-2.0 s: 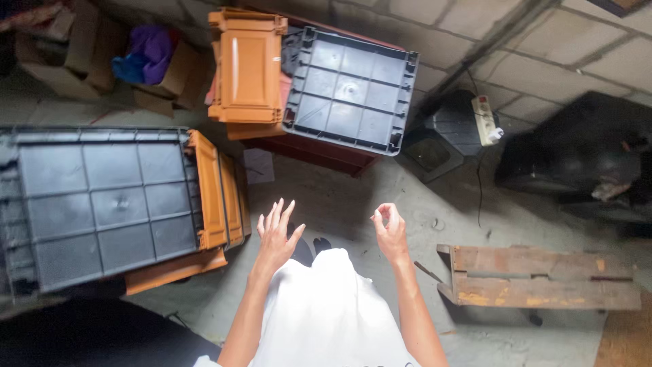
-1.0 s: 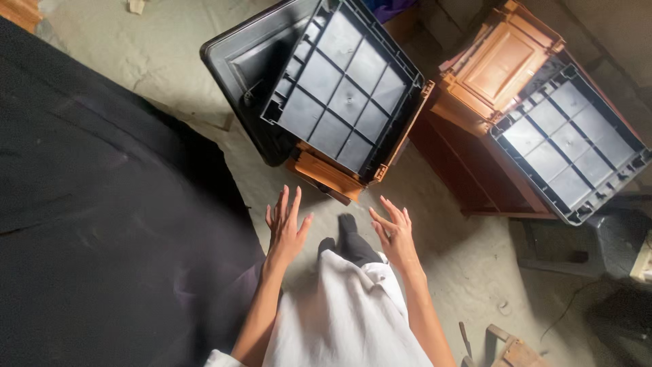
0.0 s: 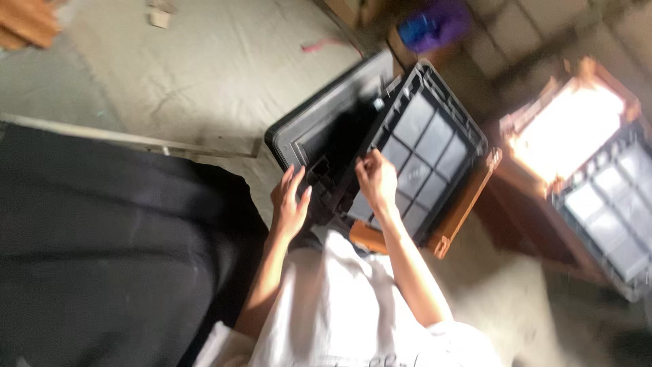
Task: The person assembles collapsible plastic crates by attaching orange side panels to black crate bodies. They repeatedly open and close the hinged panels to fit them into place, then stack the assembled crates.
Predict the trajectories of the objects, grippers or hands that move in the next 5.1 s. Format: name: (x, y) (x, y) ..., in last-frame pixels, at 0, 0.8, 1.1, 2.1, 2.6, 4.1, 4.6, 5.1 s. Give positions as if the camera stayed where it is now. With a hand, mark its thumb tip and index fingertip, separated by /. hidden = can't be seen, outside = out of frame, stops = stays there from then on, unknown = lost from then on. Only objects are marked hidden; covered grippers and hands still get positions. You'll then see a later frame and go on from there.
black plastic grid tray: (413, 163) (492, 169) (503, 181) (528, 186) (492, 164) (465, 203) (409, 55) (409, 55)
orange plastic side panel: hidden (405, 162) (399, 169) (377, 147) (364, 130) (332, 138) (378, 131) (462, 131)
left hand: (308, 190)/(301, 169) (378, 175)/(372, 151) (389, 165)/(367, 148) (356, 141)/(346, 129) (343, 128)/(333, 120) (292, 165)/(283, 147) (329, 154)/(324, 138) (405, 129)/(403, 119)
right hand: (358, 161)/(365, 163) (505, 225)/(506, 225) (512, 230)/(517, 243) (516, 242)/(533, 251) (452, 203)/(466, 211) (408, 185)/(413, 187) (443, 171)/(432, 165) (510, 185)/(505, 182)

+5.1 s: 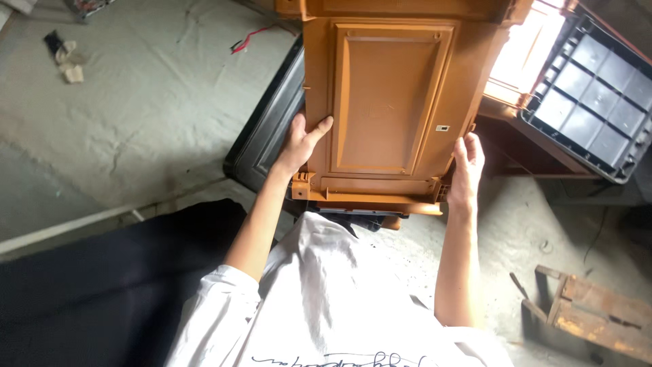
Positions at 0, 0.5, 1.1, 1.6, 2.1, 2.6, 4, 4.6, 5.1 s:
orange plastic side panel: (387, 102) (345, 132) (337, 133) (347, 133) (350, 137) (369, 160) (530, 309) outside outside
left hand: (329, 122)/(328, 111) (313, 134)/(304, 124) (307, 130)/(293, 123) (304, 124)/(305, 127) (309, 134)/(309, 136) (318, 162)/(321, 160) (475, 274)/(477, 274) (509, 201)/(498, 207) (545, 190)/(539, 188)
right hand: (457, 139)/(453, 138) (384, 165)/(391, 162) (359, 162)/(369, 165) (367, 165)/(373, 168) (370, 165)/(378, 172) (399, 194)/(396, 198) outside/(546, 357) outside outside

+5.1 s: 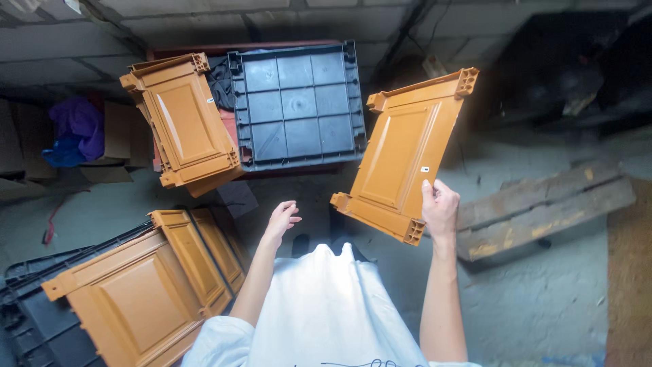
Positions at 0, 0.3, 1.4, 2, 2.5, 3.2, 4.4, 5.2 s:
orange plastic side panel: (404, 155) (386, 114) (375, 65) (363, 71) (360, 66) (358, 65) (359, 63) (353, 62)
black plastic grid tray: (297, 105) (297, 105) (297, 105) (279, 113) stops
left hand: (293, 207)/(295, 204) (299, 178)/(298, 173) (328, 162)/(326, 166) (333, 160)/(334, 170) (341, 155)/(336, 164) (343, 154)/(338, 166) (344, 153)/(331, 163) (345, 151)/(328, 162)
right hand: (426, 182)/(424, 190) (431, 136)/(424, 141) (393, 85)/(390, 87) (381, 86)/(375, 78) (373, 83)/(368, 68) (370, 85)/(366, 69) (372, 83)/(367, 81) (363, 77)/(358, 67)

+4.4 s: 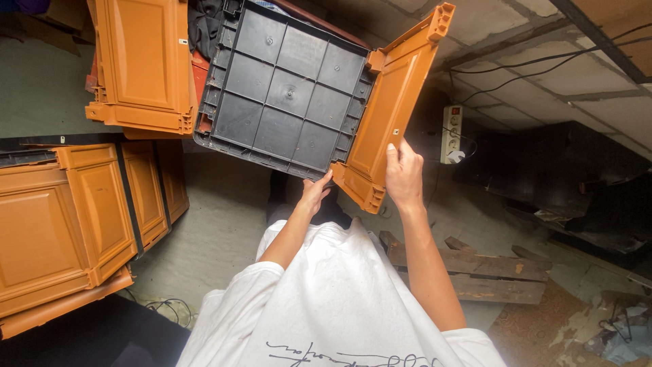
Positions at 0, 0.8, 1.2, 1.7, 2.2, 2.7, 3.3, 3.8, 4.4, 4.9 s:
orange plastic side panel: (390, 112) (383, 109) (383, 111) (380, 112) (376, 110) (387, 92) (386, 100) (391, 107) (398, 108) (369, 87)
black plastic grid tray: (289, 94) (289, 94) (289, 95) (289, 95) (284, 96) (293, 90) (288, 99) (291, 95) (247, 28) (232, 37)
left hand: (331, 173)/(314, 171) (332, 173)/(312, 170) (333, 170)/(316, 173) (335, 168)/(322, 172) (291, 168)/(293, 171) (319, 88)/(310, 82) (356, 70)/(360, 51) (348, 53)/(363, 41) outside (337, 1)/outside
right hand: (392, 143)/(389, 135) (386, 135)/(386, 117) (386, 143)/(385, 126) (380, 143)/(382, 121) (373, 145)/(373, 131) (398, 95)/(399, 99) (411, 87)/(413, 94) (416, 109)/(415, 110) (409, 158)/(420, 150) (378, 138)/(381, 137)

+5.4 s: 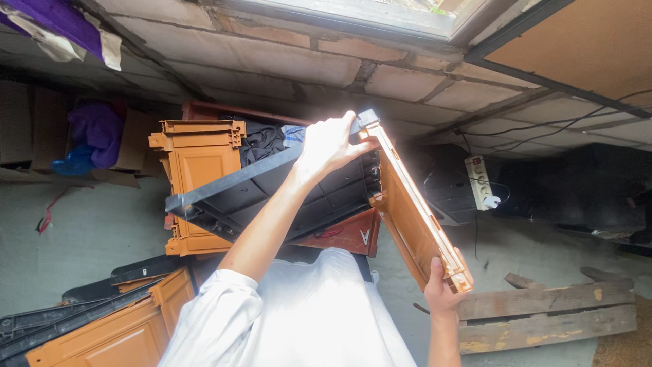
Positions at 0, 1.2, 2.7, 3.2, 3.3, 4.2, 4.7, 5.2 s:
orange plastic side panel: (416, 212) (411, 218) (419, 200) (421, 201) (420, 202) (416, 181) (417, 180) (420, 190)
black plastic grid tray: (285, 189) (303, 200) (329, 188) (331, 195) (330, 191) (324, 183) (327, 186) (332, 187)
left hand: (374, 144)/(348, 123) (376, 154)/(352, 139) (305, 231)/(299, 200) (364, 269)/(376, 249) (366, 272)/(380, 250) (346, 243)/(344, 241) (297, 246)/(305, 247) (301, 238)/(307, 248)
right hand: (438, 258)/(443, 250) (435, 271)/(440, 264) (429, 228)/(434, 229) (432, 252)/(429, 258) (431, 251)/(427, 254) (380, 250)/(383, 240) (385, 237)/(379, 244) (388, 239)/(385, 238)

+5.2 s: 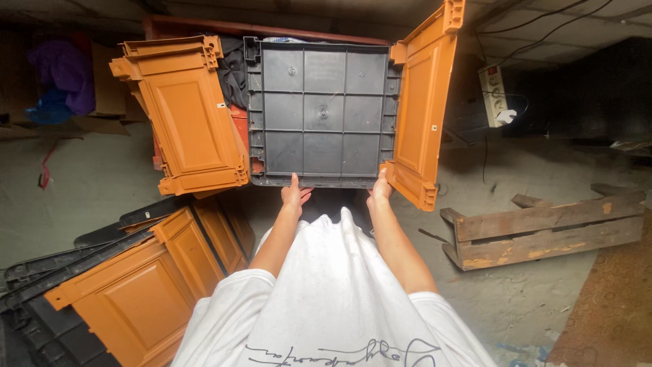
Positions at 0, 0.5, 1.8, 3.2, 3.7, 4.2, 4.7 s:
orange plastic side panel: (420, 107) (424, 115) (430, 109) (440, 152) (439, 155) (452, 145) (408, 155)
black plastic grid tray: (323, 112) (328, 116) (326, 112) (320, 107) (318, 109) (309, 66) (308, 52)
left hand: (293, 169)/(301, 180) (305, 171)/(307, 184) (379, 73)/(373, 51) (420, 74)/(403, 55) (423, 78)/(408, 49) (433, 53)/outside (416, 83)/(453, 23)
right hand: (385, 163)/(383, 164) (378, 173)/(382, 175) (451, 83)/(450, 75) (458, 183)/(457, 187) (446, 217)/(456, 181) (458, 234)/(462, 181) (399, 212)/(405, 187)

